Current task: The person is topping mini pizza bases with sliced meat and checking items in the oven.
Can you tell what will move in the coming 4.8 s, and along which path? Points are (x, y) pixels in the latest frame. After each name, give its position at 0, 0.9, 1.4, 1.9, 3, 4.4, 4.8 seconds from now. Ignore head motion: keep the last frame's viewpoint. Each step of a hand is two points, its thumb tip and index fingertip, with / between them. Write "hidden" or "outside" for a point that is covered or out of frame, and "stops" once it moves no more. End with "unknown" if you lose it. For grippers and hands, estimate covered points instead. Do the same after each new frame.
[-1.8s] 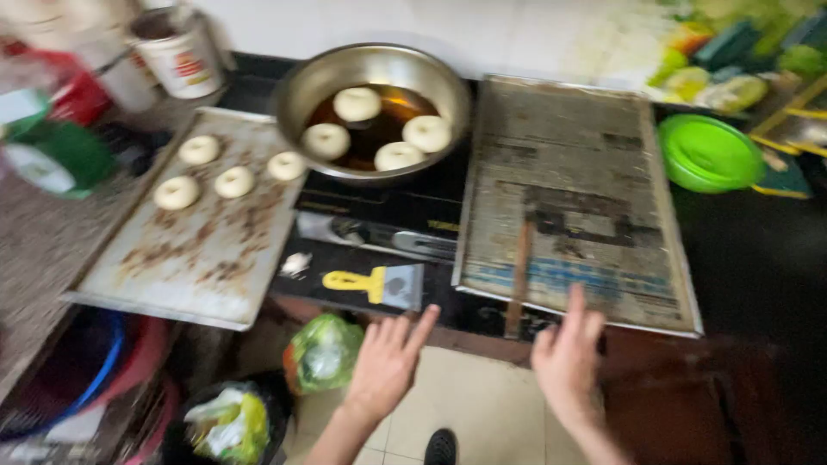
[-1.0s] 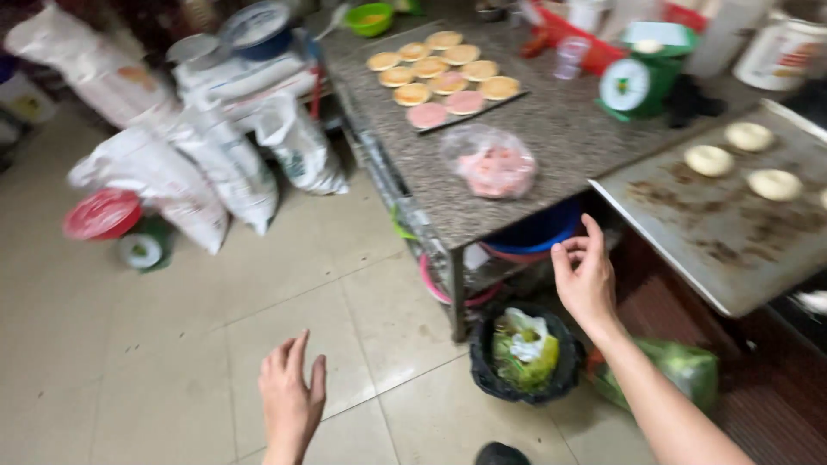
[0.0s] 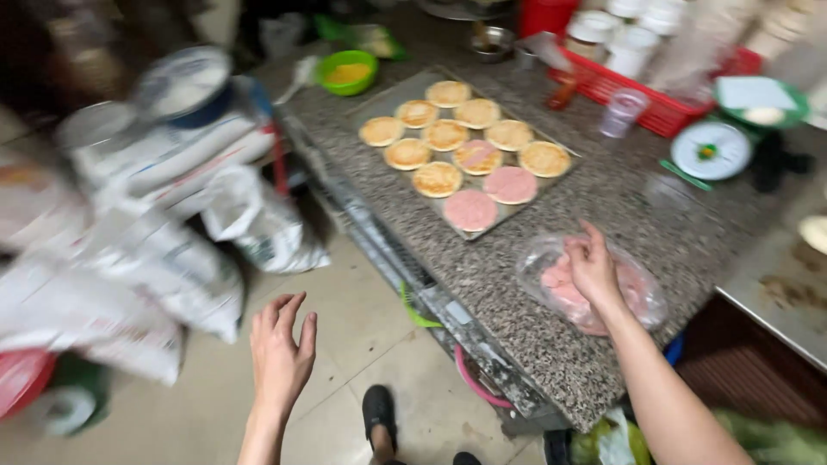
handful of pink meat slices: hidden hidden hidden (576, 283) (530, 192) (481, 167) (480, 160)
left hand: (312, 318)/(302, 296) (460, 204)/(472, 200) (485, 193)/(496, 191) (495, 182)/(509, 182) (491, 147)/(503, 146) (456, 139)/(456, 144) (465, 138)/(466, 142)
right hand: (573, 245)/(583, 222) (551, 286)/(573, 272) (549, 291)/(562, 278) (563, 281)/(568, 285) (543, 189)/(540, 188) (485, 163)/(485, 167) (483, 155)/(483, 159)

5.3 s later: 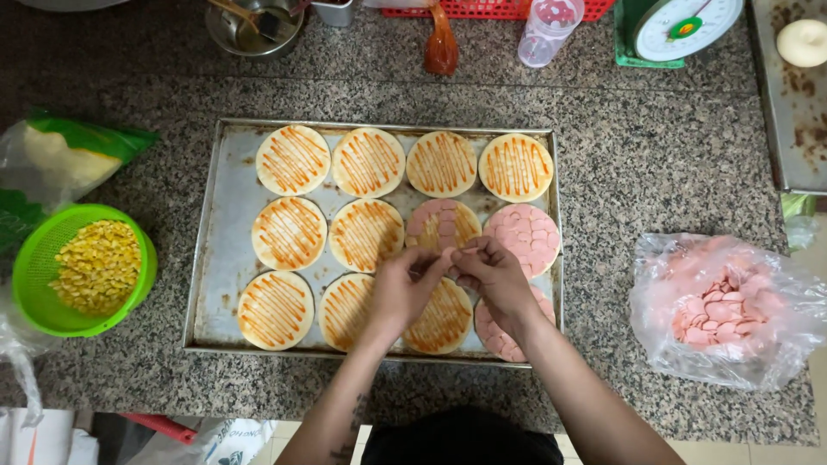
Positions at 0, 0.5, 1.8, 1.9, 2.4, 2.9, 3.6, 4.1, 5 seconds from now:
handful of pink meat slices: (457, 260) (471, 259) (466, 262) (463, 262) (461, 273) (469, 274) (465, 263) (472, 265) (488, 268)
pink meat slice: (447, 256) (412, 245) (415, 242) (415, 242) (416, 241) hidden hidden hidden hidden
left hand: (448, 263)/(442, 260) (414, 246)/(414, 247) (412, 241)/(406, 242) (434, 250)/(428, 251) (409, 256)/(409, 257) (423, 254)/(418, 257) (446, 259)/(443, 254) (416, 255)/(417, 254) (447, 259)/(439, 258)
right hand: (455, 256)/(464, 249) (470, 255)/(468, 256) (470, 260)/(466, 258) (466, 260)/(463, 258) (465, 272)/(455, 266) (474, 276)/(462, 256) (469, 262)/(466, 252) (475, 262)/(468, 251) (497, 249)/(468, 242)

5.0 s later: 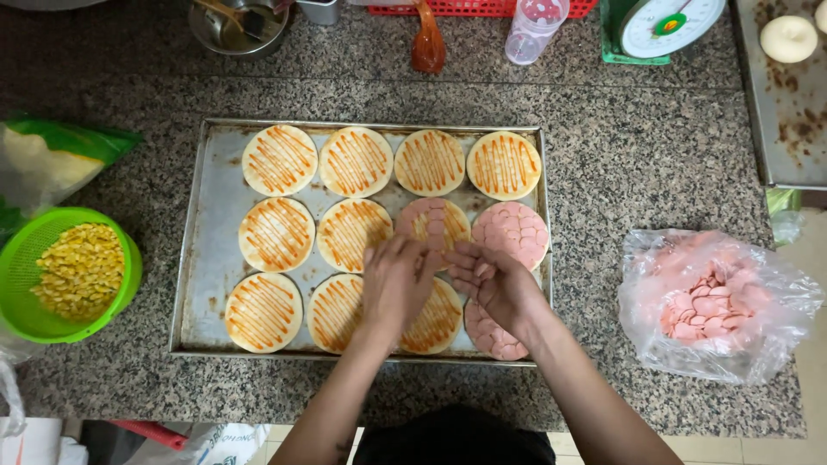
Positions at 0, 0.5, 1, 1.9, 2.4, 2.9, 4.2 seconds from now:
handful of pink meat slices: (476, 269) (475, 280) (472, 277) (458, 271) (454, 267) (463, 262) (467, 257)
left hand: (435, 260)/(427, 259) (487, 284)/(474, 270) (472, 285)/(470, 279) (451, 266)/(447, 257) (445, 267)/(437, 255) (399, 231)/(396, 229) (458, 251)/(450, 247)
right hand: (484, 249)/(456, 243) (479, 250)/(457, 232) (478, 250)/(456, 233) (453, 261)/(446, 251) (458, 261)/(449, 258) (464, 258)/(455, 246) (472, 249)/(461, 228)

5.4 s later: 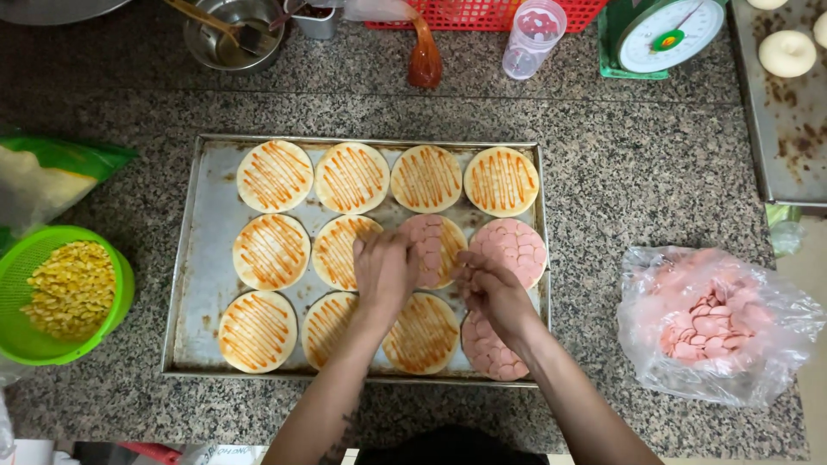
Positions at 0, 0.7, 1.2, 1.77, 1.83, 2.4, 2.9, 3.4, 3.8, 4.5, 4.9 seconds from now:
handful of pink meat slices: (467, 273) (468, 279) (467, 287) (473, 279) (473, 278) (462, 272) (455, 274) (458, 271) (459, 269) (450, 276) (450, 277)
left hand: (415, 249)/(408, 249) (448, 273)/(444, 263) (464, 290)/(456, 285) (419, 272)/(416, 269) (426, 274)/(423, 270) (417, 266)/(408, 265) (444, 277)/(444, 265) (441, 279)/(435, 275) (408, 254)/(409, 249) (440, 273)/(441, 257) (402, 260)/(400, 264)
right hand: (473, 281)/(459, 255) (481, 256)/(457, 250) (472, 276)/(458, 246) (478, 271)/(472, 264) (478, 274)/(468, 255) (466, 271)/(460, 263) (461, 268)/(453, 268) (463, 263)/(459, 265) (464, 270)/(461, 264) (455, 274)/(451, 269) (458, 275)/(452, 272)

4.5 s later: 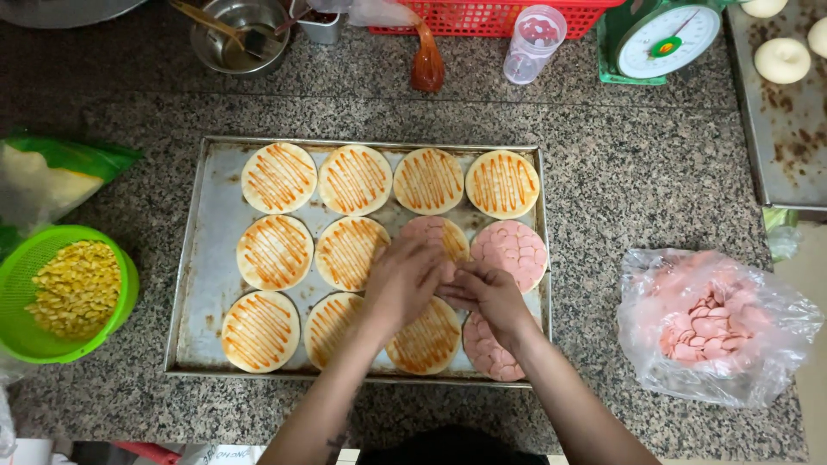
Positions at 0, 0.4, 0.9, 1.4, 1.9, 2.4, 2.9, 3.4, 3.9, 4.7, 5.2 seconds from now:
handful of pink meat slices: (452, 275) (452, 277) (458, 275) (457, 269) (500, 261) (504, 265) (491, 260) (478, 266) (474, 269) (496, 260) (505, 261)
left hand: (443, 272)/(444, 256) (405, 260)/(403, 263) (408, 259)/(403, 260) (439, 268)/(435, 262) (447, 234)/(445, 234) (448, 230)/(438, 230) (456, 234)/(447, 233) (469, 267)/(480, 257) (467, 271)/(476, 264) (469, 259)/(462, 260) (460, 244)/(454, 244)
right hand: (458, 273)/(453, 269) (460, 275)/(454, 272) (464, 274)/(460, 270) (461, 272)/(460, 266) (499, 268)/(492, 251) (504, 261)/(504, 248) (495, 259)/(494, 255) (481, 265)/(477, 261) (477, 266)/(472, 266) (506, 252)/(499, 257) (507, 261)/(504, 257)

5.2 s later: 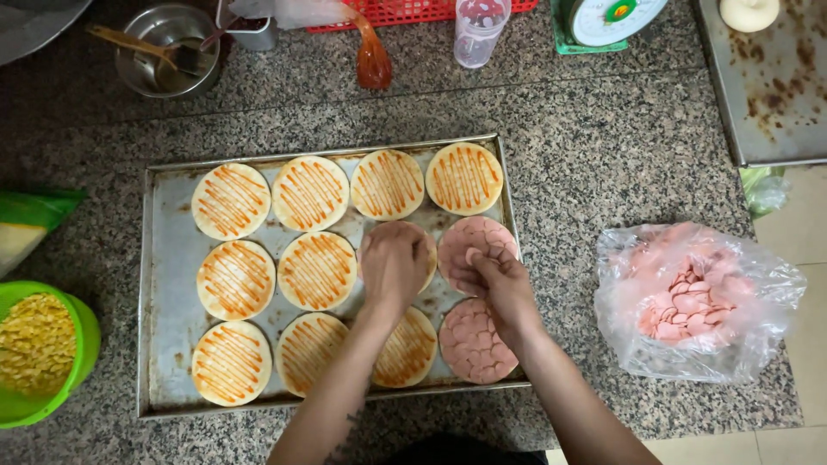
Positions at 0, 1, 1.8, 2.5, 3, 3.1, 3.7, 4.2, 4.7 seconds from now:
handful of pink meat slices: (474, 257) (451, 263) hidden hidden hidden hidden hidden hidden hidden
left hand: (426, 245)/(421, 245) (441, 261)/(435, 258) (430, 248)/(423, 254) (396, 262)/(395, 260) outside/(713, 450) outside outside outside unknown
right hand: (476, 257)/(474, 252) (456, 255)/(447, 261) (486, 250)/(475, 257) (497, 240)/(480, 239) (729, 308)/(679, 276) outside/(799, 337) outside unknown

